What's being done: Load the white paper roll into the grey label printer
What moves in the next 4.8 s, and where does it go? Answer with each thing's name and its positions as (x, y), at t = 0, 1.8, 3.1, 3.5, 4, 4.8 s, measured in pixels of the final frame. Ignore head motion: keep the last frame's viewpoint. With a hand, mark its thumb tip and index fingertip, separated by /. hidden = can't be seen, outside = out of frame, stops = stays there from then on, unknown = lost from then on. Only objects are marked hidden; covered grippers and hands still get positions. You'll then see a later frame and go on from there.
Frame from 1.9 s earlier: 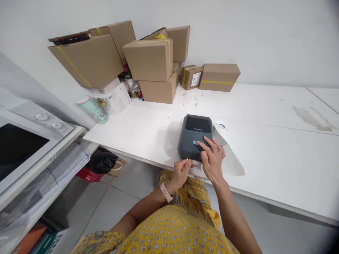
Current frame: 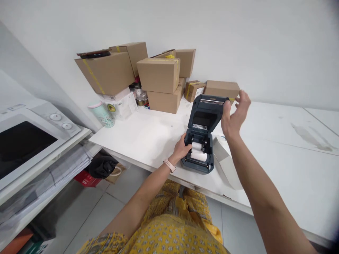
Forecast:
large white paper roll: (223, 142) (223, 142) hidden (200, 138) (196, 142) (198, 143)
small white paper roll: (197, 146) (235, 164) (229, 159) stops
right hand: (227, 105)/(235, 92) (230, 163)/(234, 160) unknown

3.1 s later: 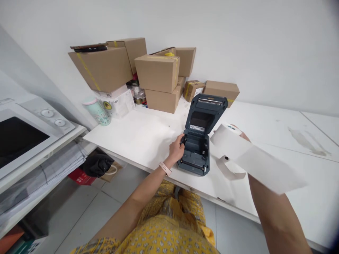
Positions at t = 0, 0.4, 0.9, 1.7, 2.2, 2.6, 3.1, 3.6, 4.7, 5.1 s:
grey label printer: (198, 138) (199, 135) (198, 135) (198, 134) (198, 135) (198, 136) (198, 136) (198, 136) (202, 148) (198, 149)
left hand: (182, 145)/(185, 135) (182, 145)/(183, 134) (182, 145)/(184, 135) (182, 145)/(184, 136) (182, 144)/(184, 136) (182, 145)/(184, 136) (182, 145)/(184, 136) (186, 139)/(185, 129) (203, 161)/(205, 149) (192, 169)/(198, 159)

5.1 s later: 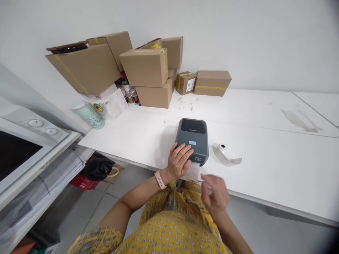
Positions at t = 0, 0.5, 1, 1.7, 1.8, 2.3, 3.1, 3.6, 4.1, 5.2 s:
grey label printer: (192, 141) (192, 138) (193, 133) (190, 142) (190, 142) (190, 139) (191, 141) (193, 142) (191, 143) (193, 129)
left hand: (188, 161)/(193, 150) (187, 163)/(192, 156) (189, 164)/(192, 157) (188, 168)/(188, 173) (190, 167)/(188, 174) (182, 166)/(181, 170) (180, 157)/(174, 144) (191, 161)/(186, 142) (180, 154)/(175, 143) (179, 140)/(178, 133)
right hand: (204, 181)/(200, 174) (178, 133)/(173, 129) (181, 133)/(176, 130) (205, 150)/(204, 141) (202, 151)/(202, 142) (196, 152)/(191, 145) (206, 160)/(210, 148) (207, 165)/(213, 149) (206, 159)/(209, 149) (203, 111)/(207, 101)

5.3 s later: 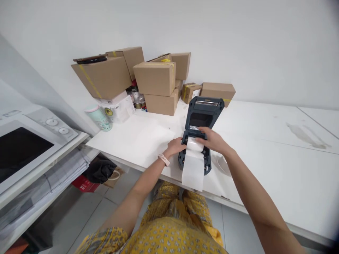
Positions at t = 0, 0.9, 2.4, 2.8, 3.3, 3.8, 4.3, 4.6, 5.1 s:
large white paper roll: (195, 145) (237, 139) (216, 142) stops
small white paper roll: (222, 161) (222, 161) (223, 151) (194, 147) stops
right hand: (198, 137)/(198, 127) (230, 144)/(231, 126) (223, 151)/(212, 147) (201, 149)/(198, 148) (204, 153)/(193, 150) (193, 161)/(188, 158) (190, 168)/(189, 163) (193, 169)/(192, 168) (196, 162)/(189, 152)

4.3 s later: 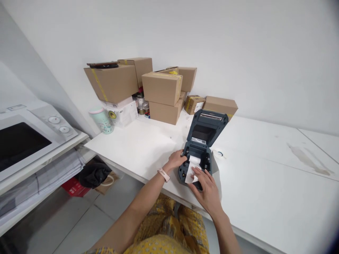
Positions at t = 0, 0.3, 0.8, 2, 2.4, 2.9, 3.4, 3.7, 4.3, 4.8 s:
grey label printer: (199, 149) (199, 149) (199, 149) (199, 148) (199, 149) (199, 150) (200, 154) (202, 162) (198, 163) (199, 162)
left hand: (186, 158)/(188, 154) (188, 158)/(188, 155) (188, 158)/(188, 153) (189, 158)/(188, 155) (190, 158)/(188, 154) (192, 137)/(184, 125) (219, 126)/(219, 121) (199, 177)/(205, 171) (193, 191)/(197, 179) (192, 188)/(195, 185)
right hand: (191, 183)/(190, 177) (194, 184)/(192, 183) (197, 177)/(191, 165) (192, 185)/(187, 175) (192, 186)/(187, 175) (192, 193)/(189, 182) (193, 200)/(190, 189) (192, 206)/(190, 196) (216, 183)/(208, 169) (211, 174)/(206, 165)

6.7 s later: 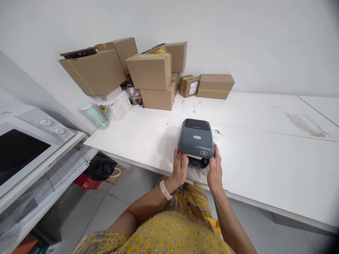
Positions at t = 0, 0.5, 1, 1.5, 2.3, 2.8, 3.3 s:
grey label printer: (197, 143) (197, 138) (196, 131) stops
large white paper roll: (217, 135) (217, 135) (217, 135) (217, 135) (217, 135) (217, 136) (211, 130)
small white paper roll: (192, 142) (192, 142) (192, 142) (195, 142) (228, 153) stops
left hand: (185, 155)/(191, 147) (182, 142)/(185, 138) (186, 141)/(181, 127) (182, 141)/(183, 129) stops
right hand: (212, 158)/(217, 145) (214, 120)/(229, 107) (197, 134)/(192, 132) (189, 140)/(191, 141) (225, 155)/(229, 146) (214, 140)/(215, 129) (208, 131)/(209, 126)

